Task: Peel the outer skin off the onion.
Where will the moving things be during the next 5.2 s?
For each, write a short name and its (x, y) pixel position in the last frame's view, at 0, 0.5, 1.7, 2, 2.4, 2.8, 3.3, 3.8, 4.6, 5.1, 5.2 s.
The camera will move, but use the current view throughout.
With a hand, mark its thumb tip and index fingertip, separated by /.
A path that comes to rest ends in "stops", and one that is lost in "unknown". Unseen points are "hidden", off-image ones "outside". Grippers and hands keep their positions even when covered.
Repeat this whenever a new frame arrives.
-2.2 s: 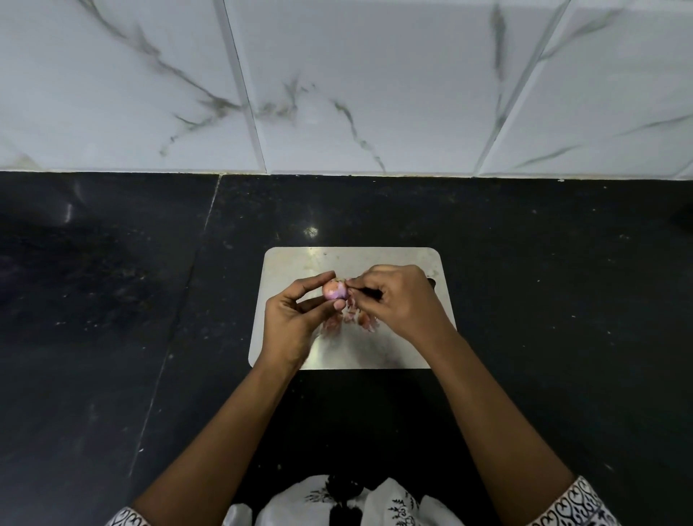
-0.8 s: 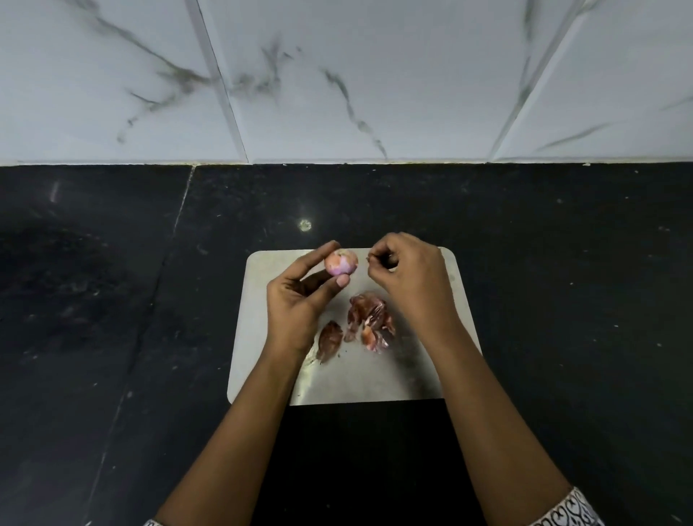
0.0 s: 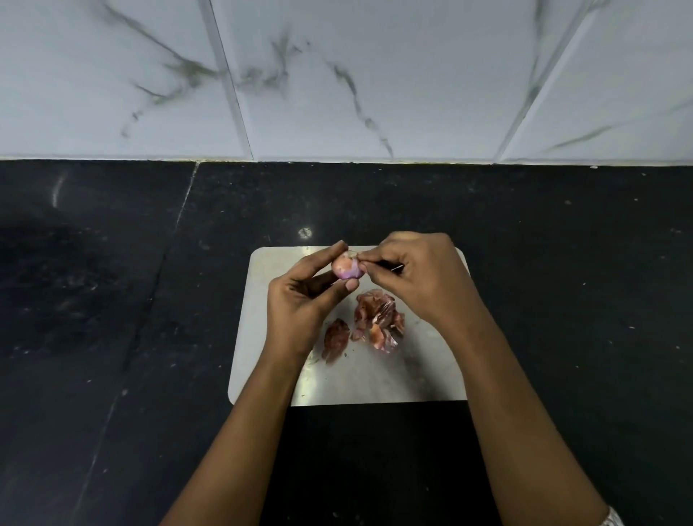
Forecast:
small red onion: (348, 266) (348, 268) (358, 281) (357, 281) (346, 265) (341, 261) (339, 266) (338, 268) (336, 262) (342, 274) (345, 278)
left hand: (357, 285)/(345, 241) (357, 286)/(347, 245) (352, 280)/(360, 255) (350, 279)/(360, 258) (336, 263)/(345, 247) (349, 271)/(338, 246) (344, 280)/(336, 249) (335, 276)/(342, 244) (339, 273)/(335, 233) (340, 274)/(351, 245) (343, 278)/(356, 249)
right hand: (363, 264)/(359, 250) (360, 262)/(368, 257) (372, 291)/(368, 273) (372, 287)/(368, 279) (387, 291)/(376, 285) (377, 268)/(362, 261) (355, 260)/(354, 249) (368, 260)/(377, 251) (370, 266)/(366, 249) (350, 286)/(351, 265) (352, 291)/(354, 275)

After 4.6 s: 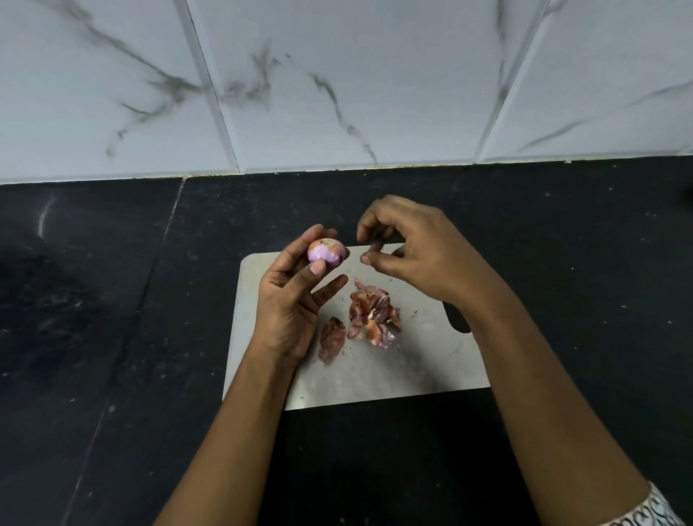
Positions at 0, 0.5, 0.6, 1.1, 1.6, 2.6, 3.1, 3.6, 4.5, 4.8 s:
small red onion: (327, 253) (334, 265) (337, 268) (333, 263) (317, 250) (336, 258) (307, 245) (325, 248) (333, 257) (333, 250)
left hand: (330, 261)/(324, 226) (331, 260)/(341, 238) (335, 264)/(346, 241) (328, 262)/(346, 255) (305, 246)/(328, 226) (332, 262)/(333, 251) (295, 245)/(308, 229) (320, 256)/(316, 231) (334, 262)/(334, 238) (336, 265)/(323, 239)
right hand: (361, 256)/(356, 239) (342, 276)/(342, 255) (345, 281)/(346, 265) (342, 270)/(345, 261) (360, 284)/(349, 279) (346, 270)/(350, 254) (353, 274)/(355, 263) (373, 283)/(353, 280) (343, 267)/(348, 256) (354, 260)/(349, 235)

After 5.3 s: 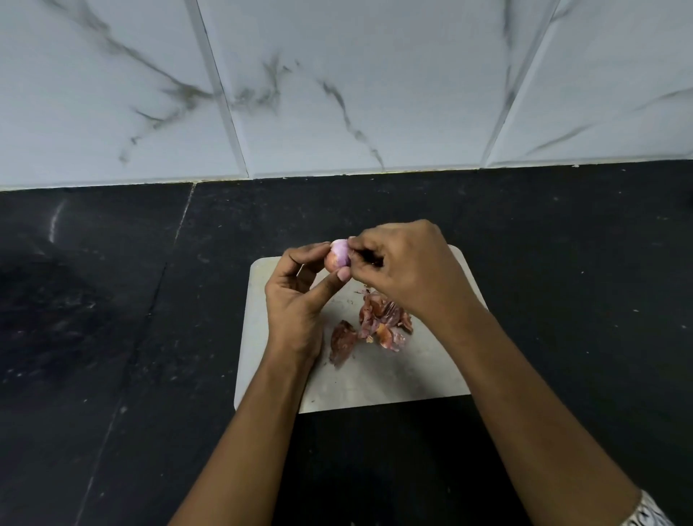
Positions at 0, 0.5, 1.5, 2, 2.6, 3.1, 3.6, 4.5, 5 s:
small red onion: (338, 256) (337, 256) (336, 259) (337, 262) (330, 259) (334, 256) (340, 257) (328, 265) (324, 254)
left hand: (352, 272)/(334, 248) (348, 276)/(330, 252) (326, 248)/(323, 241) (345, 267)/(338, 241) (334, 268)/(330, 238) (333, 268)/(336, 232) (342, 267)/(340, 236) (339, 277)/(331, 242) (311, 242)/(335, 230)
right hand: (340, 257)/(347, 248) (337, 246)/(357, 247) (346, 250)/(346, 244) (349, 236)/(351, 235) (374, 258)/(361, 246) (338, 254)/(339, 239) (344, 249)/(351, 245) (363, 239)/(370, 238) (370, 257)/(356, 258)

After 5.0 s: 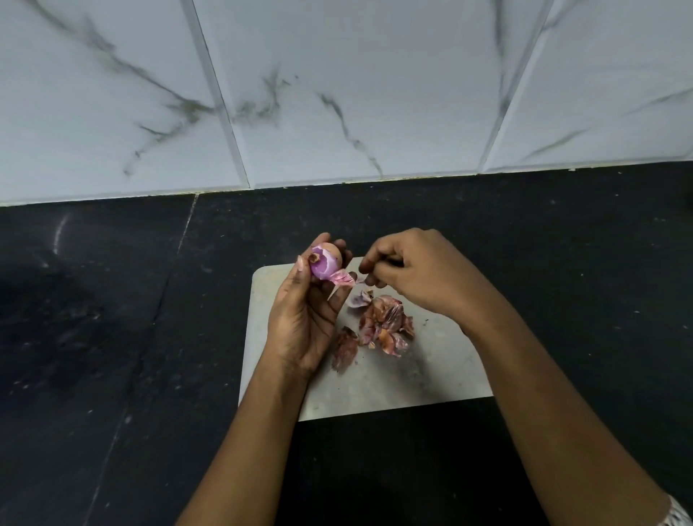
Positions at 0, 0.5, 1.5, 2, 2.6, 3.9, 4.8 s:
small red onion: (325, 261) (320, 260) (333, 263) (330, 261) (336, 262) (336, 258) (349, 260)
left hand: (312, 249)/(335, 238) (299, 255)/(325, 245) (323, 263)/(332, 241) (322, 262)/(332, 242) (323, 265)/(338, 244) (325, 263)/(335, 240) (350, 278)/(333, 240)
right hand: (370, 263)/(356, 265) (340, 272)/(346, 281) (342, 259)/(344, 250) (332, 251)/(353, 258) (374, 244)/(365, 241) (386, 275)/(379, 263) (347, 267)/(350, 239)

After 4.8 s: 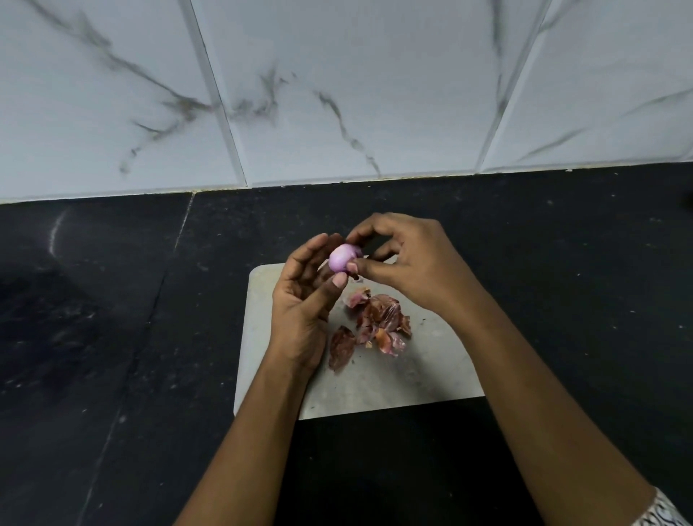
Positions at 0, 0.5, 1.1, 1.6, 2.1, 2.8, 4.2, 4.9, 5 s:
small red onion: (345, 258) (339, 257) (347, 263) (350, 267) (353, 267) (349, 264) (343, 261) (349, 270) (350, 272)
left hand: (347, 276)/(330, 239) (356, 279)/(334, 237) (360, 283)/(342, 241) (363, 284)/(345, 244) (357, 272)/(349, 238) (353, 268)/(345, 236) (341, 276)/(340, 238) (351, 278)/(349, 247) (350, 280)/(350, 249)
right hand: (344, 266)/(347, 237) (375, 246)/(365, 245) (347, 259)/(349, 244) (358, 253)/(361, 249) (364, 269)/(363, 257) (358, 263)/(360, 247) (352, 270)/(350, 245) (360, 270)/(361, 259) (362, 271)/(362, 263)

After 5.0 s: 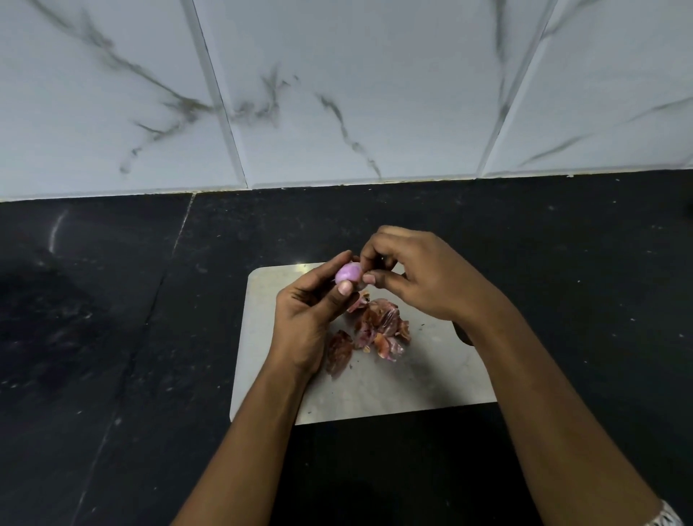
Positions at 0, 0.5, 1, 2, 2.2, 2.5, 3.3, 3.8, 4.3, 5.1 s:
small red onion: (350, 277) (333, 264) (335, 265) (335, 267) (335, 267) (336, 267) (336, 264) (344, 271) (341, 263) (347, 265)
left hand: (350, 284)/(350, 253) (323, 267)/(330, 248) (322, 265)/(335, 243) (330, 271)/(331, 248) (330, 272)/(331, 248) (327, 268)/(333, 249) (345, 278)/(324, 247) (353, 276)/(334, 254) (352, 284)/(331, 248) (358, 287)/(337, 252)
right hand: (361, 276)/(362, 268) (376, 276)/(374, 268) (374, 294)/(359, 277) (340, 270)/(343, 252) (340, 271)/(343, 259) (355, 284)/(354, 279) (375, 284)/(372, 280) (334, 278)/(341, 252) (350, 267)/(343, 235) (365, 247)/(356, 244)

